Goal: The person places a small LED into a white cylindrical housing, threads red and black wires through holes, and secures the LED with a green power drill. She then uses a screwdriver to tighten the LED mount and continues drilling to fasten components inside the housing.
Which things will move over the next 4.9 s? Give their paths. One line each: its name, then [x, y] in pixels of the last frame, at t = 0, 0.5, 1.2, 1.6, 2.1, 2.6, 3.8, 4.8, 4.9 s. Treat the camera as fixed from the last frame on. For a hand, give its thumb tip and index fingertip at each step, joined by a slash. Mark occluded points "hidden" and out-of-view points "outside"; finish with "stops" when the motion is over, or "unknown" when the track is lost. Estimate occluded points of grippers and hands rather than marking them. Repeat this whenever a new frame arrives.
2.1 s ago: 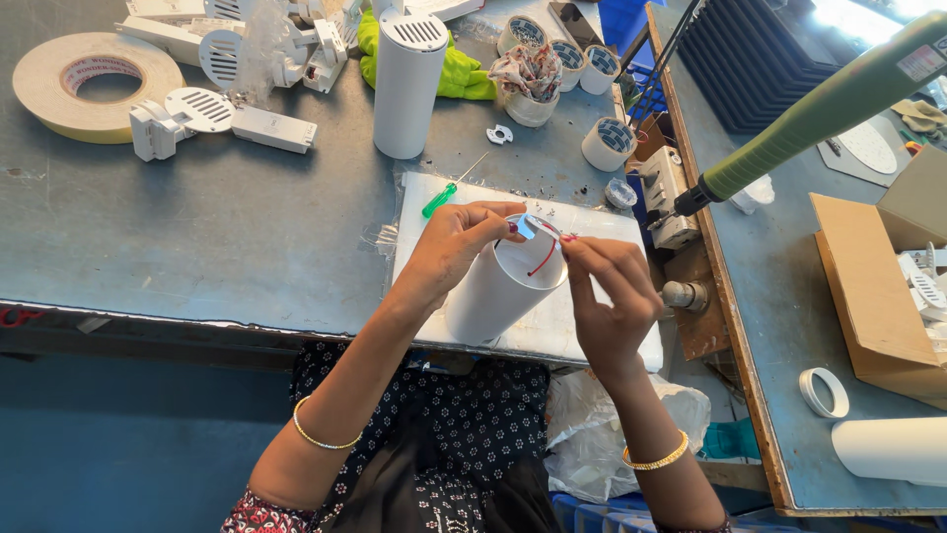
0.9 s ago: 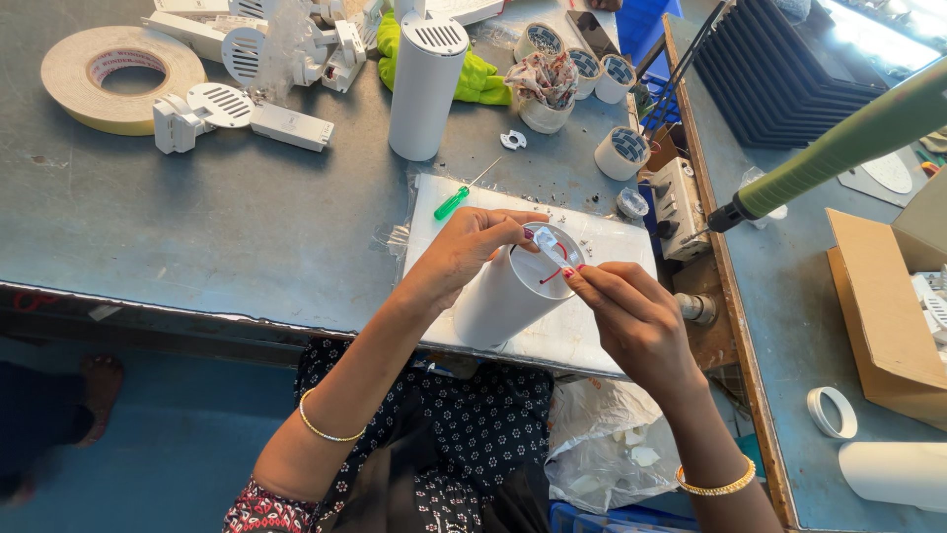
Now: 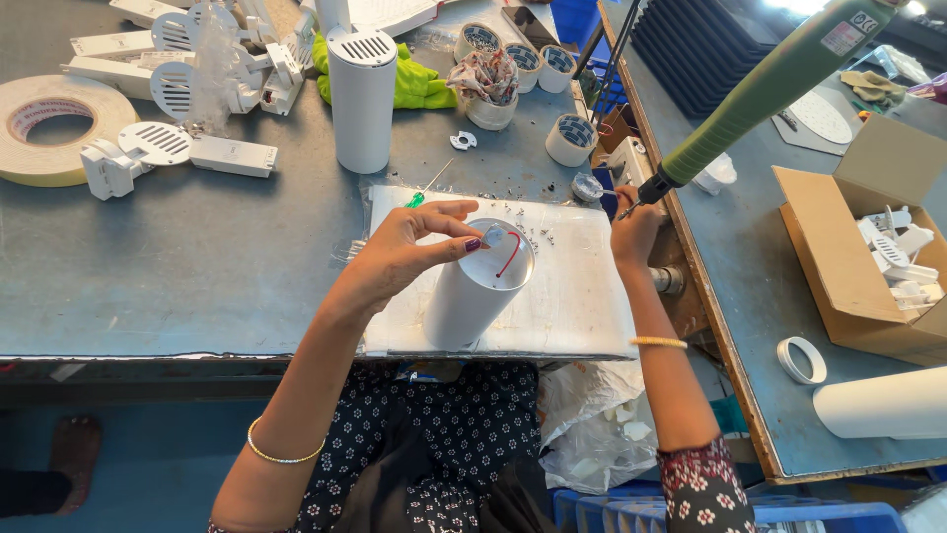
white cylindrical housing with wires: [476, 289] [476, 289] [476, 289] [476, 289] [476, 289] [476, 289] [476, 289] [493, 342] [495, 346]
small LED chip: [494, 237] [498, 236] [494, 246] [506, 246] [511, 248] [501, 240] hidden [496, 328] hidden
left hand: [471, 250]/[481, 240] [475, 248]/[485, 237] [476, 256]/[483, 245] [496, 247]/[494, 247] [497, 255]/[493, 249] [485, 246]/[482, 231] [475, 248]/[480, 217] [467, 328]/[472, 317] [468, 331]/[477, 320]
right hand: [621, 191]/[618, 186] [609, 184]/[604, 179] [530, 248]/[517, 228] [520, 249]/[514, 235] [523, 250]/[517, 236] [523, 259]/[517, 246] [529, 250]/[525, 242] [518, 338]/[516, 332] [514, 342]/[512, 337]

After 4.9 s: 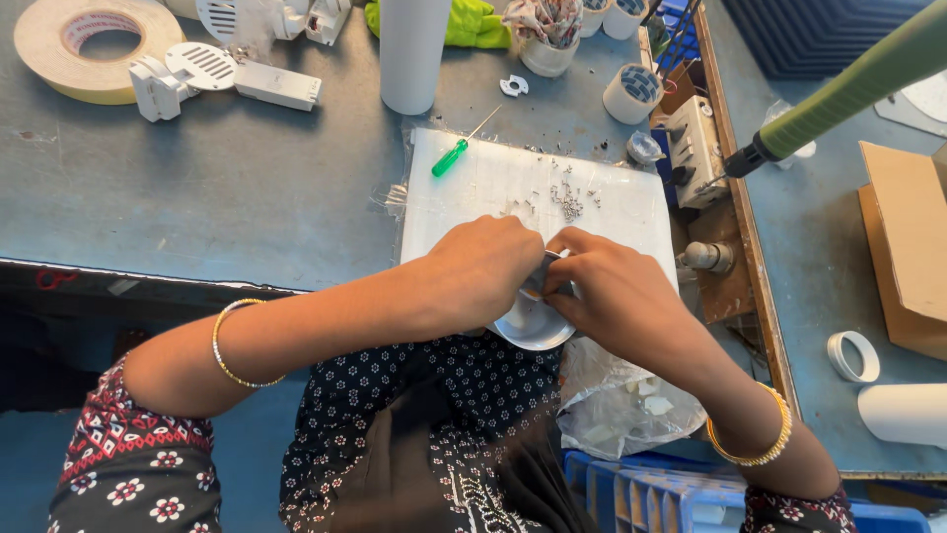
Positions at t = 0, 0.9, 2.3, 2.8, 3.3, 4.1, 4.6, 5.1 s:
white cylindrical housing with wires: [530, 306] [535, 308] [532, 300] [529, 298] [534, 290] [530, 291] [527, 294] [534, 285]
left hand: [503, 288]/[513, 278] [527, 288]/[532, 287] [523, 283]/[521, 276] [515, 286]/[515, 277] [511, 290]/[516, 272] [518, 261]/[547, 242] [511, 258]/[512, 228] [514, 250]/[510, 219]
right hand: [551, 304]/[549, 299] [558, 304]/[546, 294] [545, 298]/[538, 289] [539, 283]/[537, 275] [554, 318]/[546, 291] [549, 342]/[528, 290] [544, 347]/[525, 299] [584, 280]/[593, 286]

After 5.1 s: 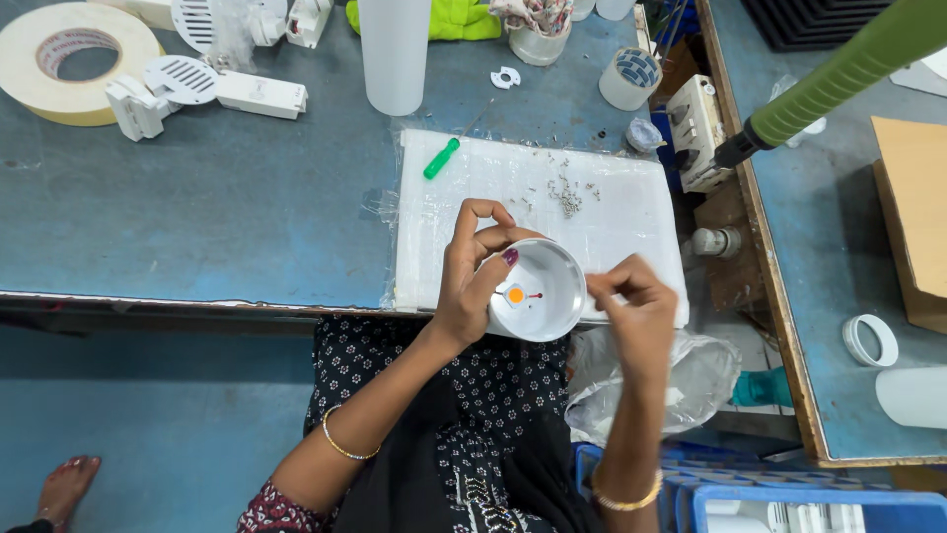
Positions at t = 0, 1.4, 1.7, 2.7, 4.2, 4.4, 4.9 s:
white cylindrical housing with wires: [533, 290] [507, 250] [514, 269] [533, 268] [532, 268] [528, 272] [541, 262]
small LED chip: [515, 296] [501, 258] [504, 275] hidden hidden hidden hidden
round white LED mount: [505, 77] [519, 85] [455, 220] [544, 270] [530, 278] [531, 287] [537, 281]
left hand: [510, 254]/[504, 222] [514, 79]/[509, 78] [451, 205]/[454, 205] [528, 301]/[548, 257] [509, 258]/[529, 242] [511, 265]/[528, 249] [530, 248]/[540, 240]
right hand: [586, 278]/[595, 283] [481, 315]/[497, 251] [488, 322]/[485, 287] [492, 324]/[490, 287] [489, 322]/[494, 268] [489, 324]/[495, 268] [497, 317]/[498, 268]

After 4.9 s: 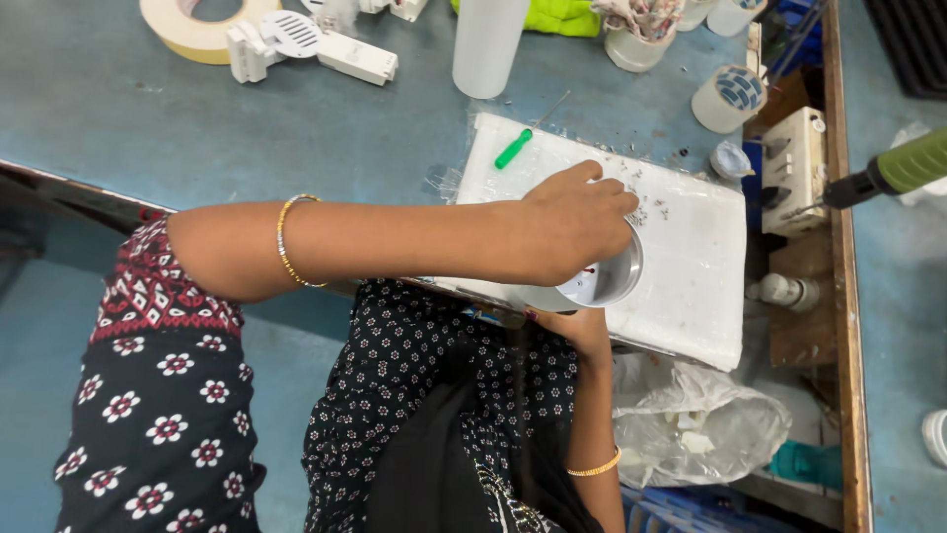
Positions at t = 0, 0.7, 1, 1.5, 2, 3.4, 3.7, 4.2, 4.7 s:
white cylindrical housing with wires: [589, 271] [582, 294] [580, 303] [567, 300] [554, 346] [584, 297] [594, 293] [604, 282] [597, 289]
round white LED mount: [580, 284] [568, 304] [568, 308] [565, 304] hidden [573, 311] [580, 310] hidden hidden
tiny metal screw: hidden hidden hidden hidden hidden [658, 210] [664, 217] [676, 225] hidden
left hand: [580, 251]/[593, 246] [568, 279]/[587, 266] [552, 295]/[581, 269] [550, 288]/[570, 272] [527, 337]/[556, 305] [539, 293]/[568, 275] [561, 287]/[583, 272] [586, 279]/[602, 261] [596, 285]/[605, 264]
right hand: [533, 316]/[544, 268] [528, 330]/[545, 274] [531, 329]/[548, 270] [540, 341]/[547, 272] [539, 332]/[543, 259] [665, 218]/[666, 215] [671, 224]/[675, 221] [681, 231]/[691, 215] [604, 305]/[611, 298]

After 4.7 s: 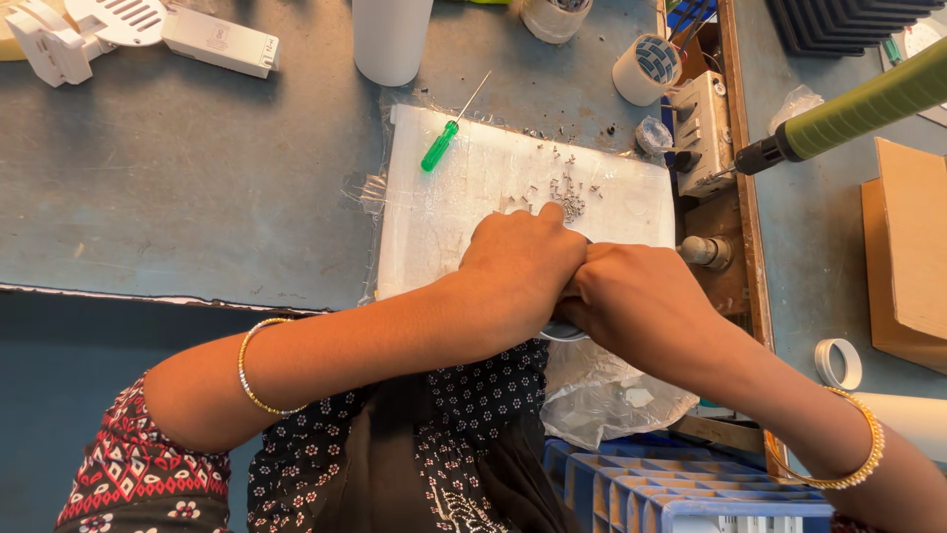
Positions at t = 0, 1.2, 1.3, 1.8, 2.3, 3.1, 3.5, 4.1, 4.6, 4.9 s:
green power drill: [855, 113] [855, 113] [855, 113] [855, 113] [855, 113] [855, 113] [855, 113] [938, 115] [879, 138] [838, 145]
tiny metal screw: hidden [696, 195] [697, 192] [686, 195] [674, 186] [688, 158] [675, 200] [688, 215] [659, 227] [649, 223]
left hand: [549, 293]/[556, 268] [523, 290]/[543, 261] [524, 286]/[543, 259] [530, 277]/[546, 256] [537, 271]/[551, 251] [536, 264]/[550, 248] [530, 266]/[545, 248] [530, 263]/[547, 243] [527, 273]/[539, 253] [527, 278]/[536, 252]
right hand: [561, 316]/[566, 305] [690, 196]/[689, 192] [691, 189]/[690, 186] [689, 199]/[688, 195] [672, 188]/[673, 191] [678, 152]/[687, 170] [678, 217]/[678, 196] outside [922, 162]/[812, 124] [841, 167]/[768, 141]

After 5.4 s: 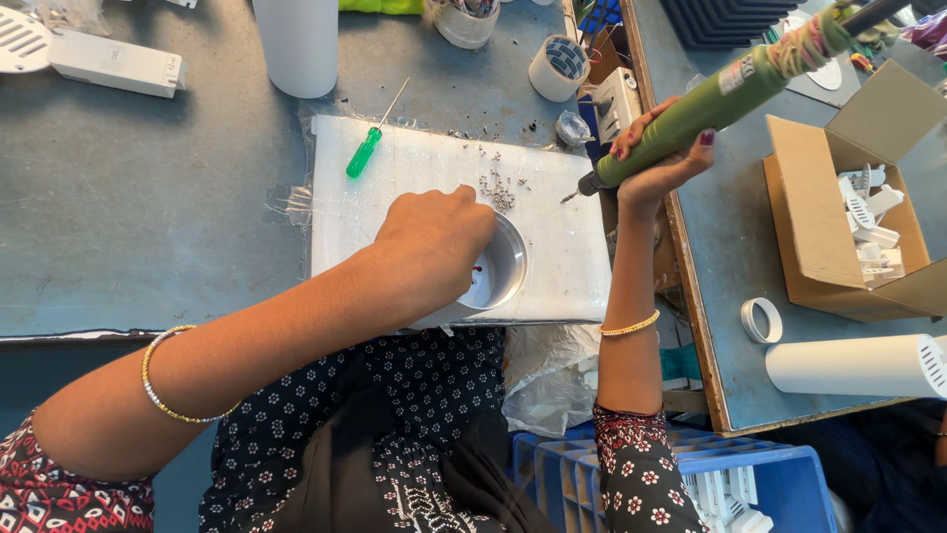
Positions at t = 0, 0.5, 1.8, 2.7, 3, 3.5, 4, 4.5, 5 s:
white cylindrical housing with wires: [476, 272] [480, 273] [497, 286] [499, 279] [497, 278] [459, 270] [442, 263] [450, 209] [468, 206]
small LED chip: hidden hidden hidden hidden hidden hidden [438, 256] [449, 204] [464, 212]
round white LED mount: [476, 283] [480, 281] hidden hidden hidden [471, 270] [443, 255] [451, 203] [466, 211]
green power drill: [703, 113] [716, 112] [630, 191] [609, 188] [612, 181] [802, 114] [705, 111] [671, 88] [659, 74]
left hand: [458, 276]/[466, 244] [462, 267]/[470, 243] [495, 290]/[495, 265] [496, 276]/[502, 258] [494, 272]/[499, 256] [453, 249]/[464, 237] [429, 222]/[452, 230] [430, 173]/[453, 176] [483, 286]/[504, 269]
right hand: [714, 137]/[655, 116] [745, 134]/[680, 112] [875, 252]/[695, 196] [833, 263]/[637, 215] [831, 242]/[629, 210] outside/[808, 70] [714, 123]/[637, 107] [667, 103]/[611, 84] [655, 90]/[600, 78]

